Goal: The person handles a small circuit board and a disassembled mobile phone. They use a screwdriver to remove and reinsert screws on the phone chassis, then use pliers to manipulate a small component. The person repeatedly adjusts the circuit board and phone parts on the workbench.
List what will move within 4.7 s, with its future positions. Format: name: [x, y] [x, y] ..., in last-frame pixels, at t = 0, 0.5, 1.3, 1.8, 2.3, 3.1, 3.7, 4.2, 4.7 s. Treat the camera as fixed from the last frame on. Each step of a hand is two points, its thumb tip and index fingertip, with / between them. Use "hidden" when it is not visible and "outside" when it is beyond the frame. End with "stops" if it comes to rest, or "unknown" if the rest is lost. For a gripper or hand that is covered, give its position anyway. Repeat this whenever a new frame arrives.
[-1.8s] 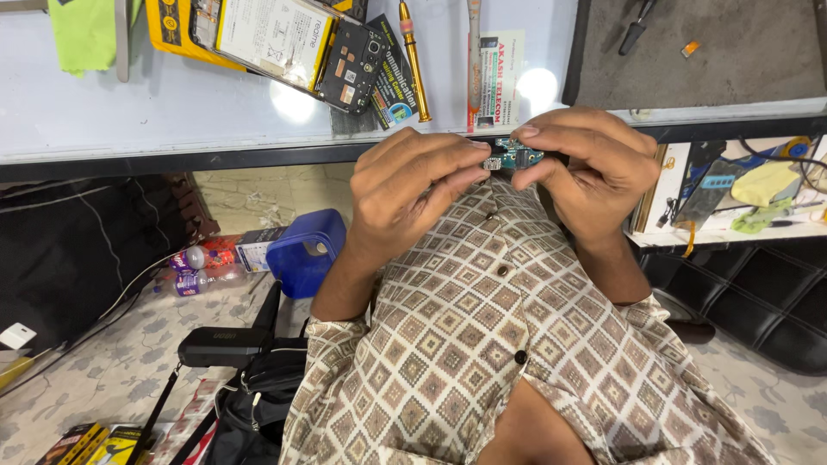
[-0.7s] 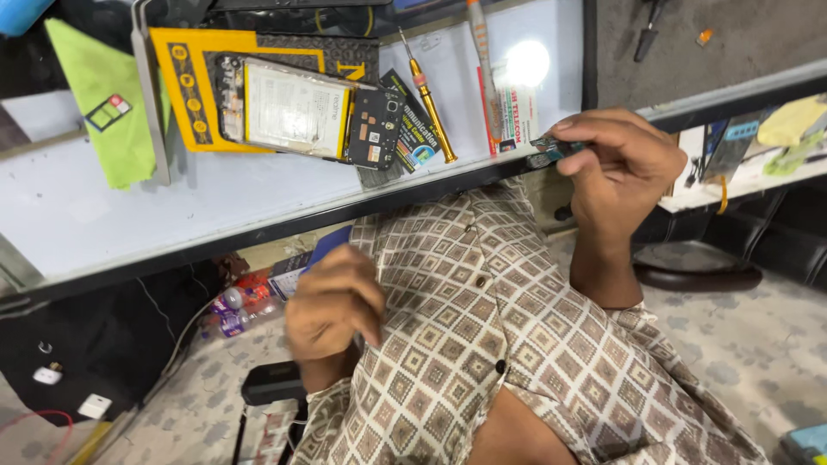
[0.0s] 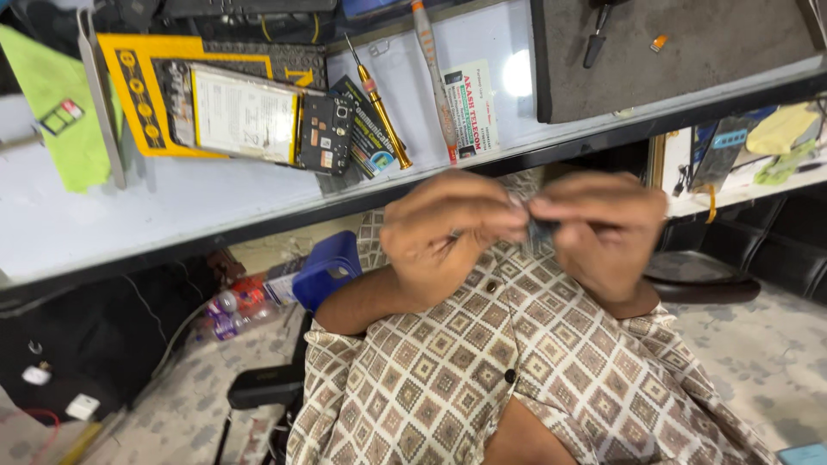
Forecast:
small teal circuit board: [539, 232] [586, 259] [546, 125] [524, 50] stops
orange and grey toothbrush: [432, 62] [432, 62] [432, 62] [432, 62] [464, 98] [563, 92] [607, 105] [669, 197] [671, 246]
small translucent plastic bottle: hidden hidden hidden hidden hidden hidden hidden [412, 225] [493, 308]
left hand: [517, 225]/[515, 209] [548, 228]/[573, 219] [455, 164]/[481, 118] [417, 39]/[413, 6] [469, 121]/[449, 107] [351, 94]/[327, 59] unknown
right hand: [563, 234]/[545, 210] [614, 277]/[628, 245] [522, 148]/[549, 112] [628, 112]/[653, 96] [553, 179]/[549, 141] [571, 117]/[559, 68] [621, 111]/[601, 94] [625, 197]/[620, 185] [597, 367]/[576, 276]

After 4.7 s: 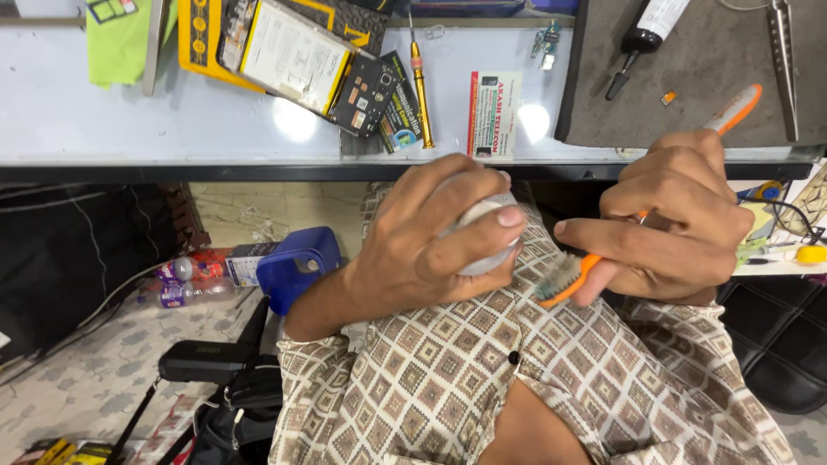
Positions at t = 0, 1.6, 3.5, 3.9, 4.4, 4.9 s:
small teal circuit board: [547, 44] [547, 44] [547, 44] [539, 64] [524, 70] hidden
orange and grey toothbrush: [653, 204] [544, 171] [651, 125] [629, 125] [633, 145] [634, 132]
small translucent plastic bottle: [481, 235] [434, 240] hidden hidden hidden hidden
left hand: [521, 243]/[510, 215] [483, 261]/[457, 238] unknown
right hand: [565, 314]/[561, 227] [487, 280]/[499, 202] [641, 138]/[660, 107] [627, 132]/[643, 107] [546, 90]/[545, 80] [553, 100]/[552, 88]

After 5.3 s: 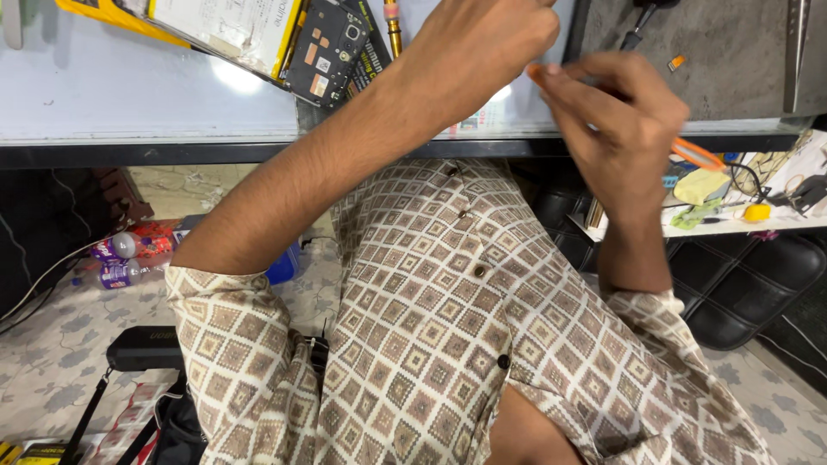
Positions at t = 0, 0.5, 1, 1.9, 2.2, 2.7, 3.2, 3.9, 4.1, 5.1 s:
small teal circuit board: hidden hidden hidden [504, 60] [571, 116] [586, 206] [578, 252] [582, 272] [582, 275] [568, 275]
orange and grey toothbrush: [646, 132] [648, 130] [652, 128] [659, 114] [691, 100] [791, 57] stops
left hand: [520, 42]/[508, 40] [515, 41]/[504, 43] [506, 37]/[500, 42] [500, 33]/[509, 21] [559, 137]/[555, 113] [556, 231]/[573, 184] [562, 270]/[587, 222] [562, 290]/[591, 240] [559, 289]/[586, 243] [551, 294]/[574, 243]
right hand: [542, 79]/[546, 67] [546, 79]/[550, 69] [542, 80]/[546, 70] [645, 125]/[664, 108] [754, 26]/[763, 26] [670, 151]/[704, 116] [598, 237]/[626, 210] [598, 268]/[622, 244] [599, 268]/[623, 246] [590, 266]/[610, 236]

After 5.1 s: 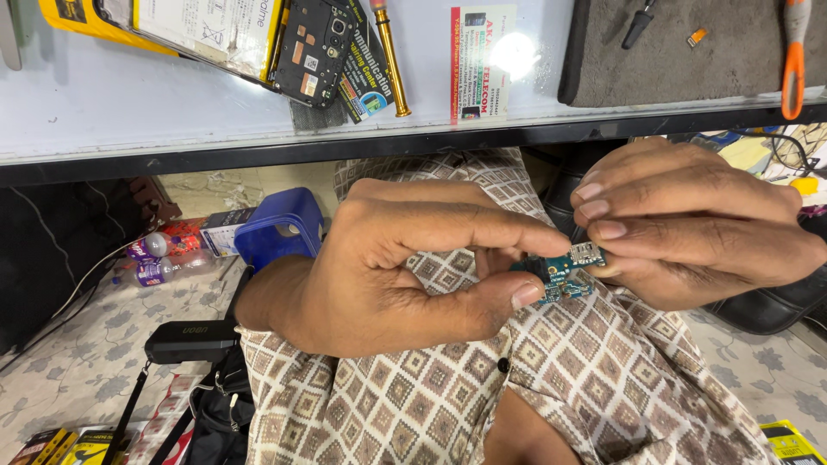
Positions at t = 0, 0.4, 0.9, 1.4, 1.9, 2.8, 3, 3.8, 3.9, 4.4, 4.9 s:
small teal circuit board: [566, 273] [567, 231] [551, 238] [546, 244] [525, 232] [535, 220] [532, 221] [523, 214] [523, 214] [473, 181] [405, 172]
left hand: [534, 300]/[557, 245] [546, 240]/[563, 223] [548, 270]/[551, 267] [540, 274]/[539, 273] [526, 272]/[520, 271] [508, 257]/[509, 208] [505, 256]/[510, 208] [478, 240]/[493, 204] [480, 238]/[491, 202] [479, 203]/[472, 194] [385, 204]/[350, 151]
right hand: [587, 263]/[608, 232] [568, 254]/[595, 224] [555, 261]/[598, 231] [561, 275]/[597, 244] [542, 257]/[568, 239] [552, 217]/[575, 190] [553, 208]/[576, 185] [565, 198]/[569, 170] [564, 204]/[567, 178] [532, 210]/[536, 141] [430, 175]/[442, 131]

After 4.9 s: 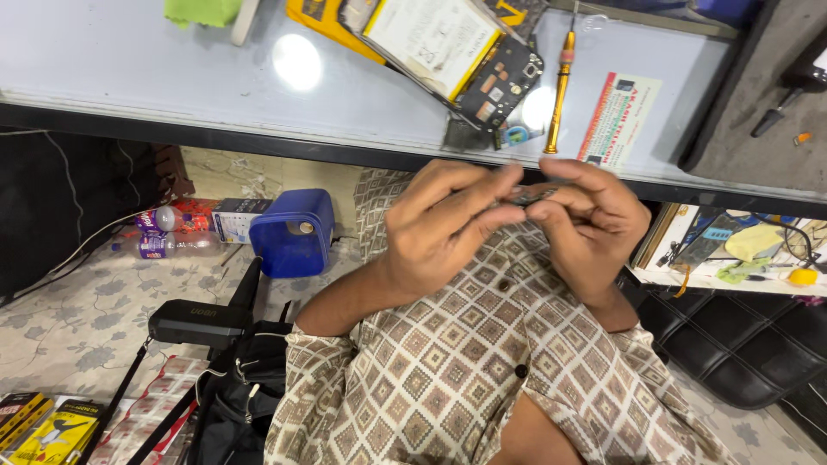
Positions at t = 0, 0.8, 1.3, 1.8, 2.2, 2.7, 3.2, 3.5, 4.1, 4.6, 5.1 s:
small teal circuit board: [527, 195] [473, 142] [447, 58] outside outside outside outside outside outside outside outside
opened phone with exposed battery: [442, 45] [442, 45] [442, 45] outside outside outside [486, 15] [487, 20] [492, 17] [495, 18] [490, 11]
left hand: [516, 218]/[510, 170] [463, 158]/[449, 105] [432, 84]/[415, 32] outside outside outside outside outside outside [409, 4]/outside outside
right hand: [536, 202]/[552, 167] [502, 129]/[509, 98] [464, 77]/[475, 30] [446, 74]/outside [455, 66]/outside [462, 67]/outside [448, 75]/outside [452, 77]/outside [460, 79]/outside [466, 82]/outside [462, 76]/outside

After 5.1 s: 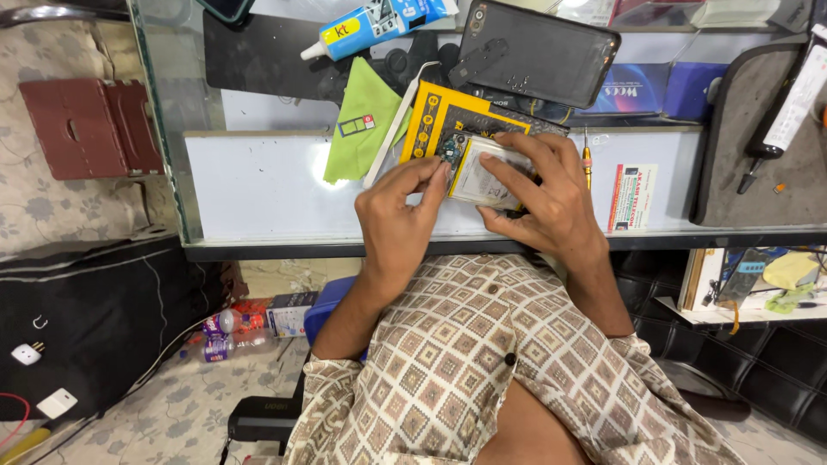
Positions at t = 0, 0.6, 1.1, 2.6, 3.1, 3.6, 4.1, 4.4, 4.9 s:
small teal circuit board: [451, 151] [456, 163] [455, 159] [451, 161] [447, 162] [468, 160] [488, 162] [492, 173] [496, 181]
opened phone with exposed battery: [500, 178] [504, 184] [501, 181] [497, 184] [492, 186] [486, 201] [483, 211] [484, 221] [488, 224]
left hand: [442, 173]/[436, 163] [447, 182]/[439, 163] [444, 180]/[434, 166] [438, 178]/[432, 166] [437, 181]/[425, 166] [454, 176]/[449, 149] [461, 179]/[472, 148] [465, 188]/[478, 153] [479, 184]/[486, 162]
right hand: [485, 208]/[486, 159] [496, 214]/[492, 168] [486, 212]/[491, 164] [481, 211]/[485, 169] [476, 213]/[482, 173] [460, 223]/[483, 157] [516, 165]/[508, 130] [502, 170]/[495, 155] [510, 174]/[515, 175]

